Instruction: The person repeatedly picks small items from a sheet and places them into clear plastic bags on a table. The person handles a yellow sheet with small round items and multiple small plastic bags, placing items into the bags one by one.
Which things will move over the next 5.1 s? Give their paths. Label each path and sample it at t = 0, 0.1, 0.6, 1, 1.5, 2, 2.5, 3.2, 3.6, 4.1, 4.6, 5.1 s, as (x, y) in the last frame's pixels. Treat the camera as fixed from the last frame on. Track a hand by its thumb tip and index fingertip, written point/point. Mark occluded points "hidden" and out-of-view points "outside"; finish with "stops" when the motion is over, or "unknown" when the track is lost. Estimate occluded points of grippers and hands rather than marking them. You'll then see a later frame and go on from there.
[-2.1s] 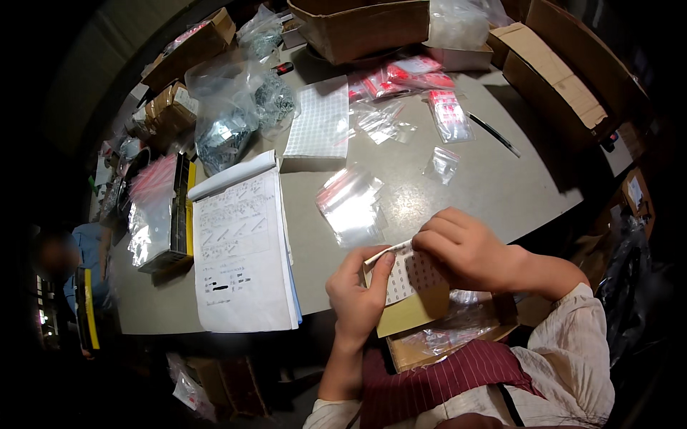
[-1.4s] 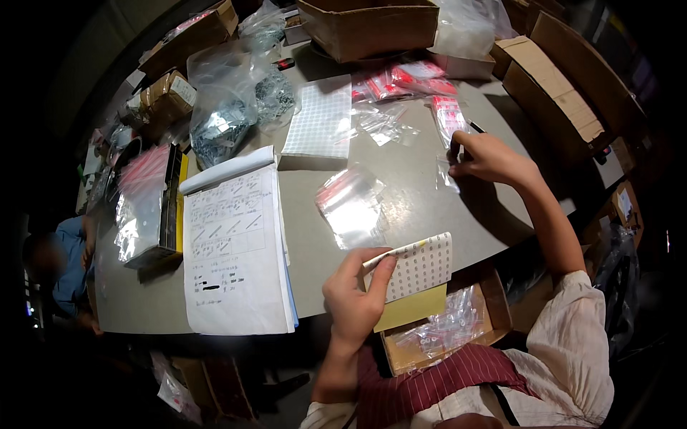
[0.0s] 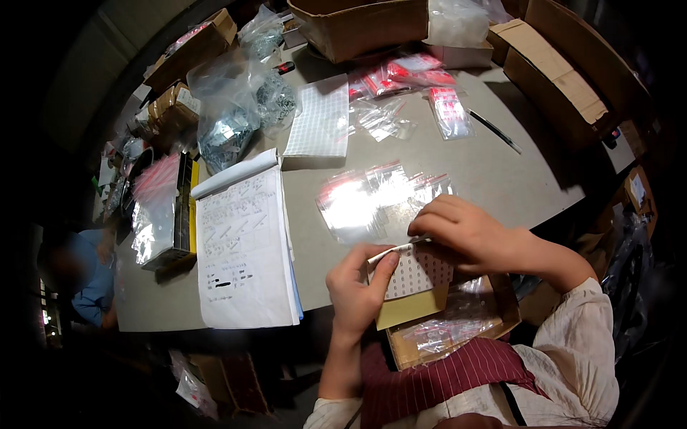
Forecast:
yellow-backed sheet of round number stickers: (414, 282) (413, 283) (413, 287) (413, 278) (420, 274) (416, 281) (423, 279) (417, 284) (413, 290) (423, 275) (424, 277) (407, 295)
small clear zip bag: (437, 188) (437, 188) (437, 188) (440, 191) (444, 195) (456, 187) (456, 187) (456, 187) (456, 187) hidden hidden hidden
small clear zip bag: (421, 188) (421, 188) (421, 188) (421, 188) (421, 188) (421, 188) (430, 182) (424, 172) (424, 172) hidden hidden hidden
small clear zip bag: (389, 183) (389, 183) (389, 183) (389, 183) (389, 183) (389, 183) (389, 183) (389, 183) (389, 183) (389, 183) (391, 182) (435, 224)
left hand: (393, 256)/(390, 251) (394, 256)/(391, 251) (392, 253)/(388, 249) (390, 248)/(385, 242) (387, 253)/(395, 238) (385, 250)/(382, 255) (386, 245)/(387, 249) (384, 249)/(379, 255) (382, 247)/(377, 256) (384, 245)/(383, 253) (384, 249)/(382, 254) (337, 275)/(339, 273)
right hand: (437, 251)/(420, 230) (435, 255)/(419, 237) (426, 258)/(413, 237) (436, 234)/(434, 219) (457, 192)/(466, 174) (432, 250)/(415, 234) (440, 196)/(437, 182) (423, 253)/(403, 230) (414, 256)/(399, 242) (417, 175)/(421, 160) (406, 178)/(400, 162) (473, 260)/(447, 238)

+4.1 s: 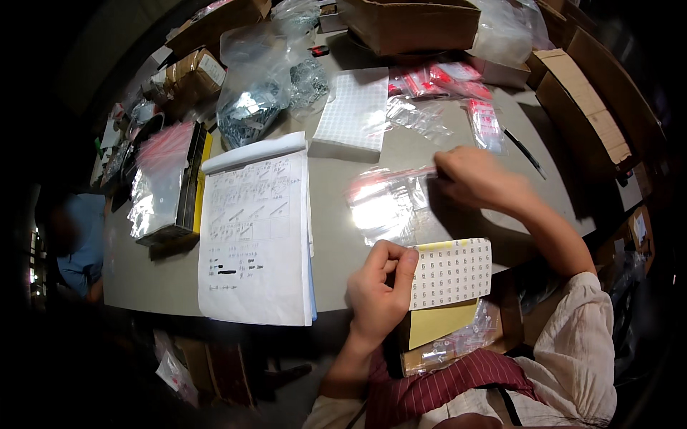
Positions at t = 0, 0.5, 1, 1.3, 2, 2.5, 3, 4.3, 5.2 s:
yellow-backed sheet of round number stickers: (447, 287) (448, 289) (429, 307) (414, 299) (447, 285) (438, 298) (447, 281) (429, 287) (430, 285)
small clear zip bag: (421, 188) (421, 187) (463, 238) hidden hidden hidden hidden hidden hidden
small clear zip bag: hidden hidden hidden hidden (407, 194) (407, 194) (412, 186) (436, 189) (436, 189)
left hand: (412, 252)/(407, 260) (411, 257)/(406, 262) (360, 280)/(361, 277) (341, 269)/(350, 274) (406, 256)/(403, 255) (404, 253)/(406, 254) (405, 254)/(404, 254) (414, 262)/(407, 259) (413, 257)/(404, 259)
right hand: (443, 183)/(449, 169) (432, 186)/(429, 168) (492, 277)/(468, 252) (520, 299)/(502, 287) (468, 252)/(463, 233) (438, 261)/(426, 247) (426, 185)/(436, 172) (442, 258)/(441, 244) (456, 250)/(451, 237)

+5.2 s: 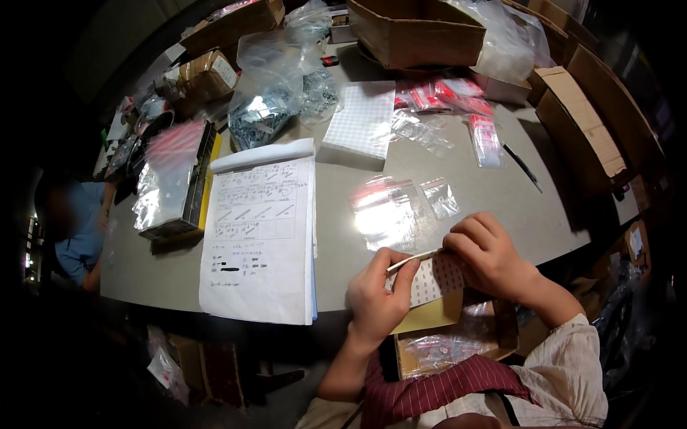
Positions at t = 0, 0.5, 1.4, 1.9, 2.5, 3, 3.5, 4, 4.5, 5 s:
yellow-backed sheet of round number stickers: (429, 289) (432, 283) (430, 285) (416, 296) (429, 296) (429, 283) (429, 284) (430, 287) (431, 302) (433, 294)
small clear zip bag: (439, 198) hidden hidden (473, 238) hidden hidden hidden hidden hidden hidden
small clear zip bag: hidden hidden hidden hidden (412, 183) (412, 183) (427, 190) hidden hidden hidden
left hand: (414, 262)/(406, 263) (414, 259)/(406, 260) (415, 264)/(406, 262) (367, 267)/(365, 268) (404, 269)/(398, 272) (405, 256)/(397, 254) (407, 262)/(401, 259) (403, 263)/(400, 265) (414, 262)/(402, 268) (419, 263)/(408, 268)
right hand: (456, 257)/(451, 243) (423, 206)/(426, 194) (417, 192)/(422, 175) (488, 252)/(470, 231) (466, 263)/(464, 244) (462, 211)/(461, 197) (434, 187)/(432, 165) (477, 260)/(478, 240) (446, 269)/(434, 246) (446, 253)/(443, 242)

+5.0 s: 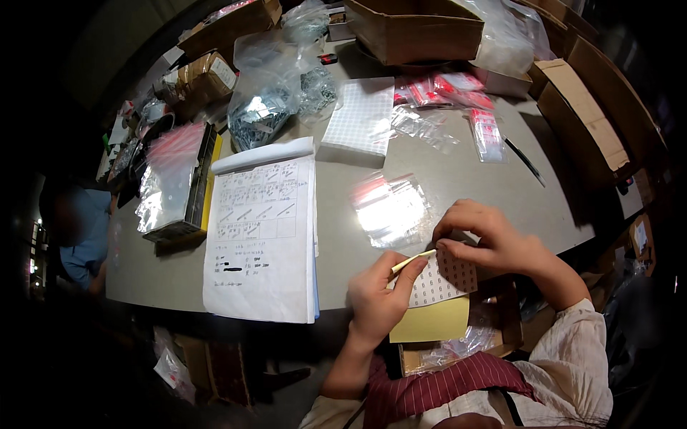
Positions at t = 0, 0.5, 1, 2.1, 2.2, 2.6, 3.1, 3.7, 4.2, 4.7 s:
left hand: (421, 261)/(410, 265) (420, 262)/(409, 268) (422, 267)/(412, 266) (405, 275)/(399, 277) (411, 273)/(404, 272) (413, 266)/(407, 261) (401, 262)/(405, 262) (414, 263)/(408, 263) (413, 261)/(407, 261) (433, 278)/(422, 275)
right hand: (447, 250)/(445, 239) (442, 264)/(441, 252) (436, 225)/(436, 223) (501, 271)/(495, 259) (479, 272)/(472, 238) (469, 261)/(464, 242) (465, 256)/(458, 255) (448, 259)/(443, 243) (447, 263)/(440, 246) (420, 212)/(419, 198)

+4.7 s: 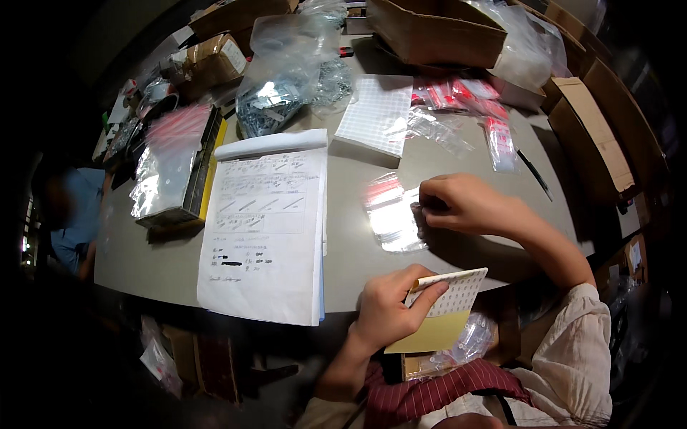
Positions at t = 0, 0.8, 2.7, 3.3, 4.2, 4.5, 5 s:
yellow-backed sheet of round number stickers: (440, 309) (443, 313) (437, 307) (443, 310) (445, 290) (444, 292) (443, 297)
small clear zip bag: (419, 204) (470, 191) (470, 191) (470, 191) (485, 197) hidden hidden
small clear zip bag: hidden (435, 202) (503, 300) hidden hidden hidden hidden
left hand: (444, 284)/(433, 280) (441, 293)/(432, 288) (416, 282)/(412, 275) (425, 273)/(416, 276) (418, 263)/(409, 269) (414, 274)/(405, 278) (417, 281)/(407, 287)
right hand: (432, 216)/(432, 201) (468, 257)/(456, 231) (521, 298)/(516, 288) (471, 277)/(473, 258) (503, 185)/(507, 169) (490, 229)/(475, 198) (487, 236)/(485, 215)

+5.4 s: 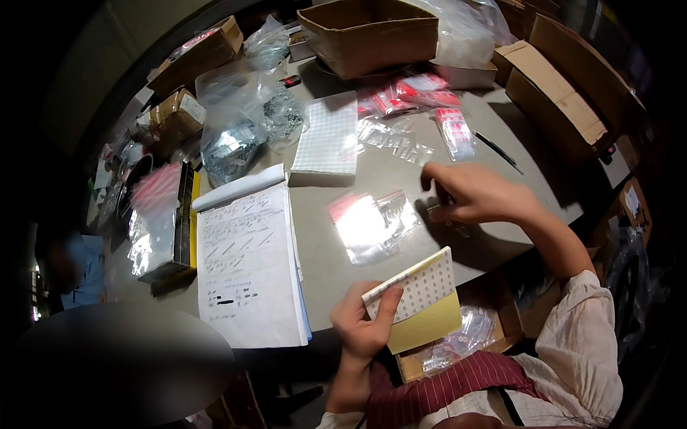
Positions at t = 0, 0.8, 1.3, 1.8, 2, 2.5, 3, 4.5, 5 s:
yellow-backed sheet of round number stickers: (421, 299) (417, 310) (421, 302) (421, 308) (419, 295) (424, 294) (425, 295) (427, 318) (432, 306)
left hand: (395, 289)/(387, 289) (377, 295)/(374, 292) (387, 277)/(382, 281) (389, 272)/(384, 277) (385, 269)/(380, 275) (392, 277)/(388, 280) (392, 281)/(386, 283) (388, 271)/(387, 277) (399, 275)/(396, 282)
right hand: (442, 211)/(436, 191) (465, 264)/(447, 253) (445, 274)/(429, 250) (426, 281)/(410, 269) (435, 215)/(425, 206) (421, 145)/(421, 132) (403, 137)/(393, 121) (420, 281)/(402, 261) (401, 229)/(395, 215)

